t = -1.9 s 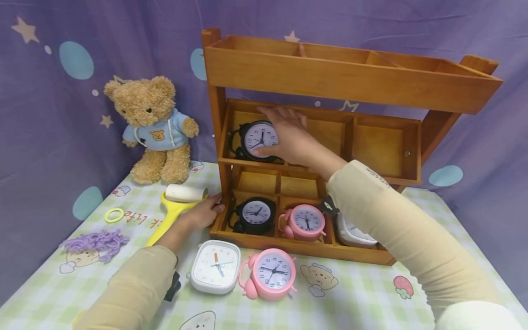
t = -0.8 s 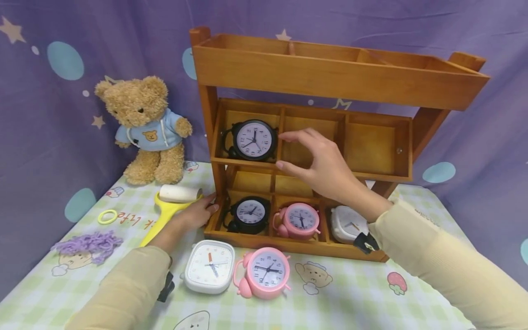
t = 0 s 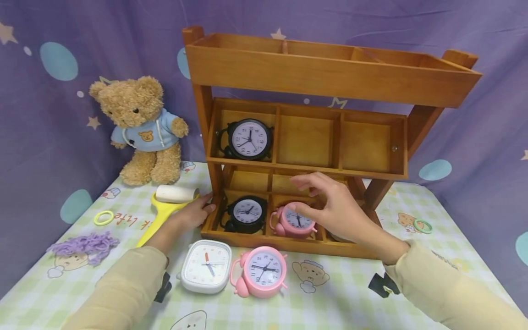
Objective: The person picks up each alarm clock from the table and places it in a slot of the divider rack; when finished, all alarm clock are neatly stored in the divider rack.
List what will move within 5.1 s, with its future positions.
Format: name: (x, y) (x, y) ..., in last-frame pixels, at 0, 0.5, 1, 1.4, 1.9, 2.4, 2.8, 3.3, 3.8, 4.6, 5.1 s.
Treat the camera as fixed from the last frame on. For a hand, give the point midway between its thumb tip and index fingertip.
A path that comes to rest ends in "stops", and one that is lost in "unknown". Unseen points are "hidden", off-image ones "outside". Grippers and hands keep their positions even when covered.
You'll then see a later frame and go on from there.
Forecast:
pink twin-bell alarm clock: (264, 270) (264, 270) (264, 270) (264, 270) (265, 271) (265, 271) (264, 270) (273, 266) (295, 246) (323, 186) (324, 154)
right hand: (284, 196) (283, 228) (277, 250) (270, 266) (263, 269) (256, 270) (257, 270) (265, 266) (289, 246) (316, 189) (319, 156)

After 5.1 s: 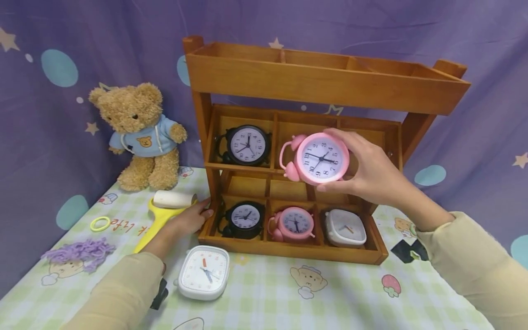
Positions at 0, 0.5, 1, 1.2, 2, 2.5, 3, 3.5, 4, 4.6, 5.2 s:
pink twin-bell alarm clock: (321, 159) (317, 145) (308, 143) (307, 143) (307, 145) (308, 148) stops
right hand: (316, 161) (310, 147) (301, 144) (298, 145) (302, 150) (302, 147) (305, 143) (305, 156) (290, 195) (253, 246) (223, 267)

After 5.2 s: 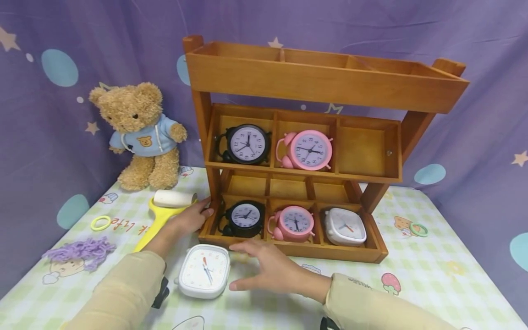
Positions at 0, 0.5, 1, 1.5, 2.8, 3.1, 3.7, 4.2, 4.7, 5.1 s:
white square alarm clock: (204, 270) (204, 270) (201, 270) (202, 274) (246, 269) (265, 256) (315, 219) (355, 188) (375, 157) (371, 148)
right hand: (224, 265) (210, 268) (201, 270) (201, 274) (245, 267) (264, 254) (314, 220) (354, 190) (373, 159) (368, 149)

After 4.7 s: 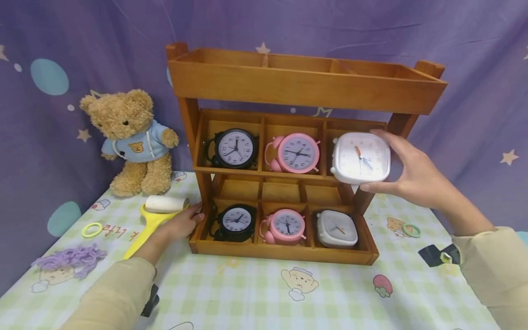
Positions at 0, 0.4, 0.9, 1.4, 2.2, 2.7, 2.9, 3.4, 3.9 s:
white square alarm clock: (361, 159) (358, 149) (351, 147) (350, 151) (351, 150) (350, 155) stops
right hand: (359, 161) (354, 151) (348, 147) (347, 151) (348, 150) (349, 150) (349, 150) (354, 151) (366, 153)

